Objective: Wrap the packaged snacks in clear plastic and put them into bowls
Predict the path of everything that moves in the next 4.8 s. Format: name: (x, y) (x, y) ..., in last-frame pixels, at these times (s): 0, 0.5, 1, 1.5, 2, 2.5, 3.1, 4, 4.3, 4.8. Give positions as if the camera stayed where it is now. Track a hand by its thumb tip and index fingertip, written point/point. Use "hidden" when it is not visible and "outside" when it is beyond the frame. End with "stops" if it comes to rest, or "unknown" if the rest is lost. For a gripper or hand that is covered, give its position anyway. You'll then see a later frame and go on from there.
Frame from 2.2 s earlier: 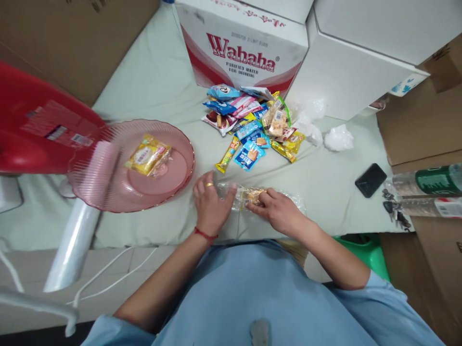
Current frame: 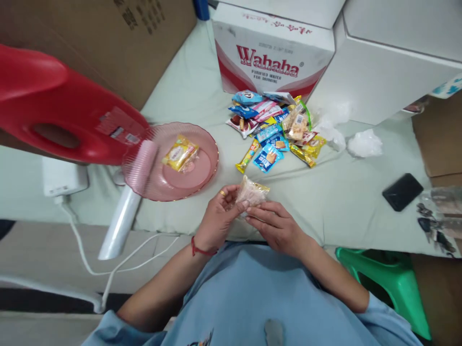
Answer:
yellow snack packet: (252, 192) (192, 163) (194, 166) (189, 171) stops
clear plastic wrap sheet: (252, 193) (192, 163) (194, 166) (189, 171) stops
clear plastic wrap sheet: (325, 126) (325, 126) (325, 126) (326, 126) (304, 171) (286, 177) (292, 174) (284, 168) (291, 165) (291, 180)
left hand: (250, 202)/(244, 190) (192, 171)/(193, 159) (213, 170)/(205, 168) (244, 216)/(245, 218) (269, 186)/(268, 188) (284, 183)/(284, 185) (266, 157)/(271, 163) (281, 181)/(281, 185) (285, 180)/(281, 190) (287, 173)/(277, 179)
right hand: (260, 228)/(243, 222) (288, 214)/(281, 210) (335, 185)/(329, 183) (329, 129)/(329, 125) (311, 168)/(312, 171) (293, 177)/(291, 179) (312, 173)/(313, 179) (293, 165)/(292, 169) (293, 171)/(292, 176) (310, 175)/(300, 178)

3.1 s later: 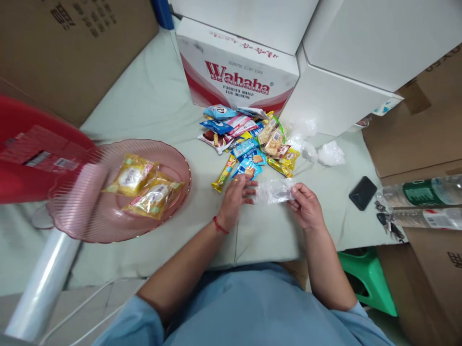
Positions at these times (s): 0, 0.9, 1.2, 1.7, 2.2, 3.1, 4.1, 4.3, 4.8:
clear plastic wrap sheet: (273, 191) (264, 185) (270, 181) (272, 197) (276, 195) (273, 192) (269, 210) (268, 214) (276, 228)
left hand: (245, 176)/(250, 180) (262, 198)/(263, 201) (266, 197)/(262, 206) (267, 191)/(258, 196) (263, 190)/(253, 192) (251, 200)/(243, 204) (265, 191)/(258, 189) (256, 203)/(257, 203) (256, 227)/(252, 230)
right hand: (291, 189)/(293, 193) (273, 181)/(272, 184) (273, 187)/(272, 191) (289, 190)/(280, 193) (302, 183)/(301, 188) (313, 194)/(312, 199) (302, 225)/(296, 227) (308, 235)/(297, 225) (268, 206)/(267, 200)

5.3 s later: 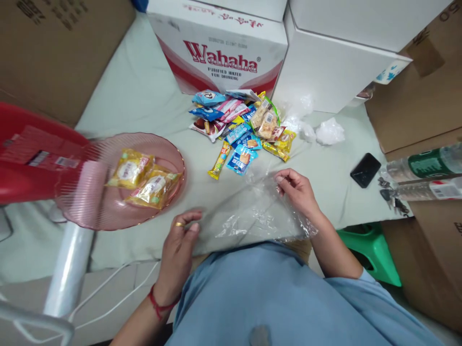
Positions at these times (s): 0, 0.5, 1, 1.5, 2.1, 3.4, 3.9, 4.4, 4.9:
yellow snack packet: (284, 141) (284, 141) (284, 141) (284, 141) (284, 141) hidden (251, 208) (263, 199) (251, 203)
clear plastic wrap sheet: (254, 213) (269, 208) (265, 191) (270, 190) (266, 202) (256, 205) (256, 205) (256, 205) (246, 208)
left hand: (196, 224)/(200, 217) (254, 202)/(252, 208) (226, 197)/(219, 194) (229, 200)/(242, 193) (222, 210)/(234, 202) (236, 207)/(231, 183) (233, 199)/(233, 179) (231, 199)/(232, 179) (206, 241)/(226, 221)
right hand: (276, 178)/(276, 179) (276, 184)/(273, 185) (293, 180)/(293, 185) (304, 177)/(303, 176) (252, 254)/(244, 247) unknown

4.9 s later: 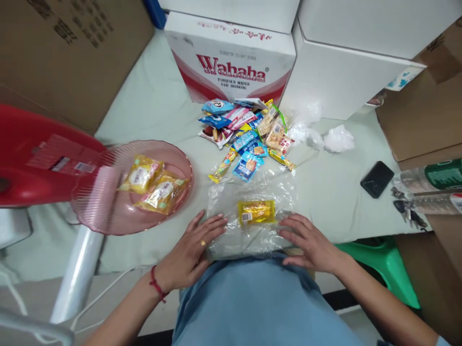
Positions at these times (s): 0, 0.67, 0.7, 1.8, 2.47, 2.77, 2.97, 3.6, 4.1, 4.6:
yellow snack packet: (257, 211) (257, 211) (257, 211) (255, 207) (252, 206) (237, 208) (240, 206) (228, 218) (197, 193) (170, 172)
clear plastic wrap sheet: (251, 215) (258, 199) (259, 198) (270, 203) (258, 205) (238, 208) (241, 206) (228, 214) (198, 192) (170, 172)
left hand: (211, 249)/(231, 229) (224, 200)/(219, 207) (223, 200)/(218, 203) (249, 210)/(255, 207) (252, 222)/(260, 212) (235, 243)/(245, 239) (218, 248)/(229, 245) (227, 217)/(222, 205) unknown
right hand: (284, 256)/(276, 230) (304, 189)/(301, 189) (301, 185)/(298, 185) (258, 225)/(247, 223) (269, 200)/(270, 204) (228, 220)/(234, 212) (240, 220)/(236, 208) (243, 214)/(237, 201) (292, 203)/(288, 203) (317, 178)/(314, 178)

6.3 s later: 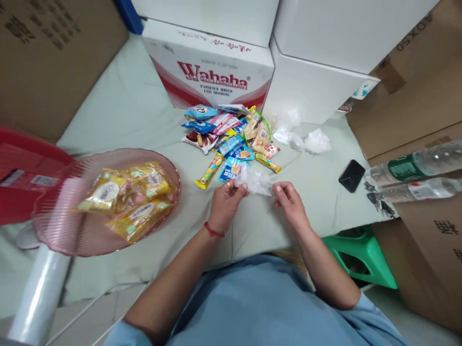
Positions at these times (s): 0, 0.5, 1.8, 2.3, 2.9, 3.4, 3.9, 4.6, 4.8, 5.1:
clear plastic wrap sheet: (255, 181) (264, 187) (267, 195) (260, 193) (254, 198) (245, 203) (247, 205) (264, 199) (260, 200) (256, 198)
left hand: (251, 182)/(246, 187) (249, 188)/(250, 199) (269, 189)/(261, 194) (222, 186)/(213, 188) (215, 175)/(218, 182) (218, 199)/(207, 191) (217, 193)/(213, 192) (232, 199)/(219, 182) (226, 193)/(216, 185) (216, 186)/(211, 187)
right hand: (274, 187)/(275, 186) (283, 181)/(282, 182) (274, 190)/(269, 192) (295, 176)/(294, 177) (289, 168)/(285, 170) (233, 183)/(229, 185) (219, 188)/(222, 188) (229, 202)/(230, 199) (236, 194)/(236, 196) (262, 224)/(255, 224)

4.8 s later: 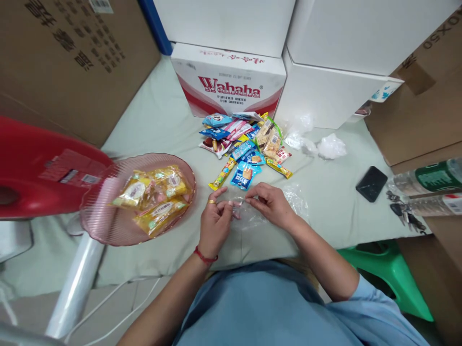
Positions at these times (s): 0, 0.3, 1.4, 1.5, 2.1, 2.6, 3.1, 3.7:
clear plastic wrap sheet: (269, 207) (264, 205) (261, 225) (266, 225) (278, 211) (290, 212) (285, 215) (289, 218)
left hand: (236, 199)/(228, 190) (227, 191)/(223, 192) (235, 228)/(239, 220) (242, 224)/(252, 219) (254, 216)/(256, 206) (253, 216)/(253, 206) (246, 207)/(247, 192) (252, 200)/(246, 196)
right hand: (246, 200)/(245, 201) (270, 231)/(262, 230) (274, 200)/(266, 198) (269, 200)/(261, 200) (299, 188)/(298, 183) (326, 190)/(326, 183) (246, 243)/(238, 226) (247, 253)/(242, 231)

